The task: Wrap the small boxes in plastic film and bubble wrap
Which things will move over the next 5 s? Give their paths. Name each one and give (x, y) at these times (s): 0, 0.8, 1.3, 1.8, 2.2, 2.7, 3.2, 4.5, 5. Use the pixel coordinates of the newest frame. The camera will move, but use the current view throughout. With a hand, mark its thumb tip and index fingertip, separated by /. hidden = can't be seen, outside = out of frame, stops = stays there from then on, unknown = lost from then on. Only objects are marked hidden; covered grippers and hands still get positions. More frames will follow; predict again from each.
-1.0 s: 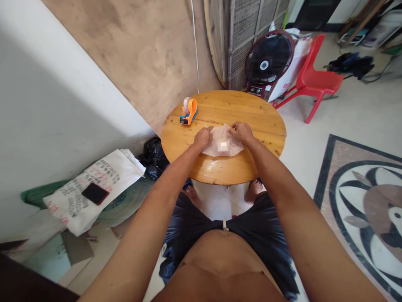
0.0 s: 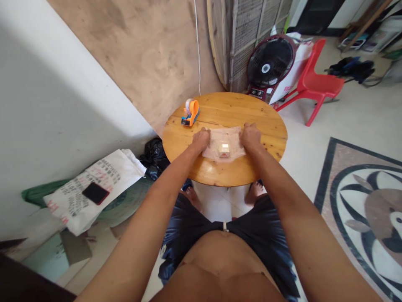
translucent pinkish bubble wrap sheet: (224, 145) (225, 152) (225, 151) (223, 154) (226, 152) (224, 153) (223, 155) stops
right hand: (241, 132)/(245, 128) (240, 135)/(241, 134) (241, 135)/(243, 126) (232, 142)/(226, 139) (243, 145)/(242, 146) (235, 144)/(230, 142) (226, 153)/(226, 143) (228, 154)/(225, 145) (223, 150)/(222, 141)

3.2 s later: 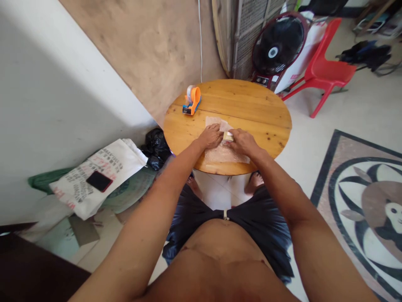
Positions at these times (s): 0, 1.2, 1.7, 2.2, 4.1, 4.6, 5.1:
translucent pinkish bubble wrap sheet: (225, 144) (225, 145) (225, 146) (224, 146) (223, 143) (223, 142) (221, 138)
left hand: (223, 137)/(223, 134) (222, 137)/(230, 125) unknown
right hand: (229, 143)/(229, 132) (230, 143)/(228, 135) (226, 140)/(225, 130) (223, 143)/(223, 133) (228, 168)/(227, 151) (229, 158)/(226, 158) (230, 151)/(227, 150)

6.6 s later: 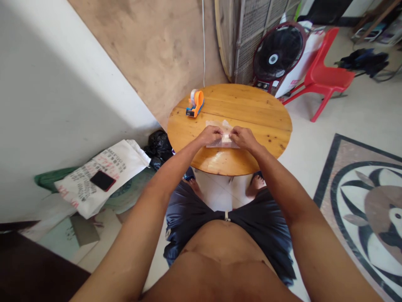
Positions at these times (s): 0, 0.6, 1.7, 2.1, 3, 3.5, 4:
left hand: (221, 137)/(223, 136) (226, 143)/(228, 139) (234, 151)/(235, 139) (235, 150)/(235, 139) (232, 151)/(234, 140) (235, 151)/(238, 141) (236, 154)/(234, 145)
right hand: (231, 135)/(230, 135) (230, 134)/(228, 134) (236, 129)/(236, 124) (244, 139)/(251, 133) (234, 137)/(239, 138) stops

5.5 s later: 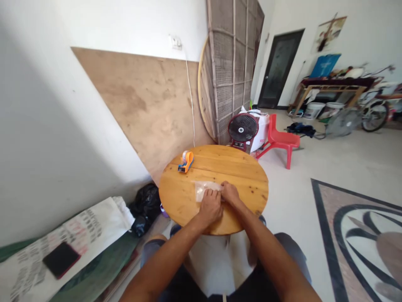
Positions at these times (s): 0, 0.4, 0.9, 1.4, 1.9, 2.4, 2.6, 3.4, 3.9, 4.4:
left hand: (221, 205)/(221, 195) (221, 205)/(221, 194) (218, 204)/(219, 192) (213, 200)/(218, 195) (208, 187)/(214, 183) (209, 181)/(213, 170) (207, 177)/(213, 166) (206, 174)/(211, 165) (210, 171)/(214, 165) (206, 172)/(201, 167)
right hand: (222, 190)/(222, 186) (223, 189)/(221, 188) (219, 184)/(220, 187) (215, 183)/(215, 187) (217, 187)/(213, 181) (214, 191)/(212, 187) stops

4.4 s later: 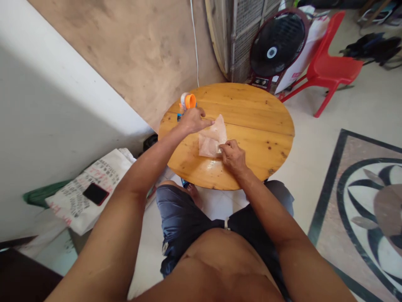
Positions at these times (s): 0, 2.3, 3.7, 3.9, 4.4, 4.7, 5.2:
left hand: (214, 124)/(206, 117) (233, 109)/(229, 107) (212, 149)/(195, 141) (214, 147)/(204, 146) (211, 143)/(210, 148) (212, 142)/(211, 145) (213, 148)/(212, 150)

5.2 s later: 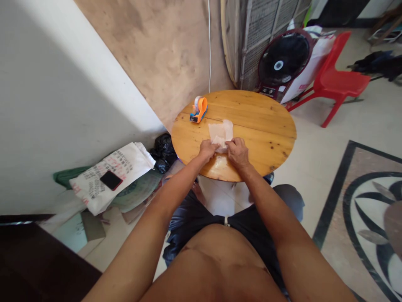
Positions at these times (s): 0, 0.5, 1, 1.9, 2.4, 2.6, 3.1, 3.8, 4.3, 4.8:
left hand: (220, 144)/(219, 146) (221, 145)/(219, 147) (218, 140)/(220, 142) (227, 140)/(228, 142) (226, 143)/(230, 142) (225, 143)/(230, 141) (229, 145)/(229, 144) (229, 146)/(232, 140) stops
right hand: (229, 146)/(225, 144) (229, 146)/(226, 144) (228, 145)/(226, 144) (229, 145)/(227, 148) (229, 145)/(226, 145) (229, 145)/(226, 145) (231, 146)/(228, 145) (227, 130)/(234, 129) (224, 131)/(229, 129) (224, 130)/(228, 128)

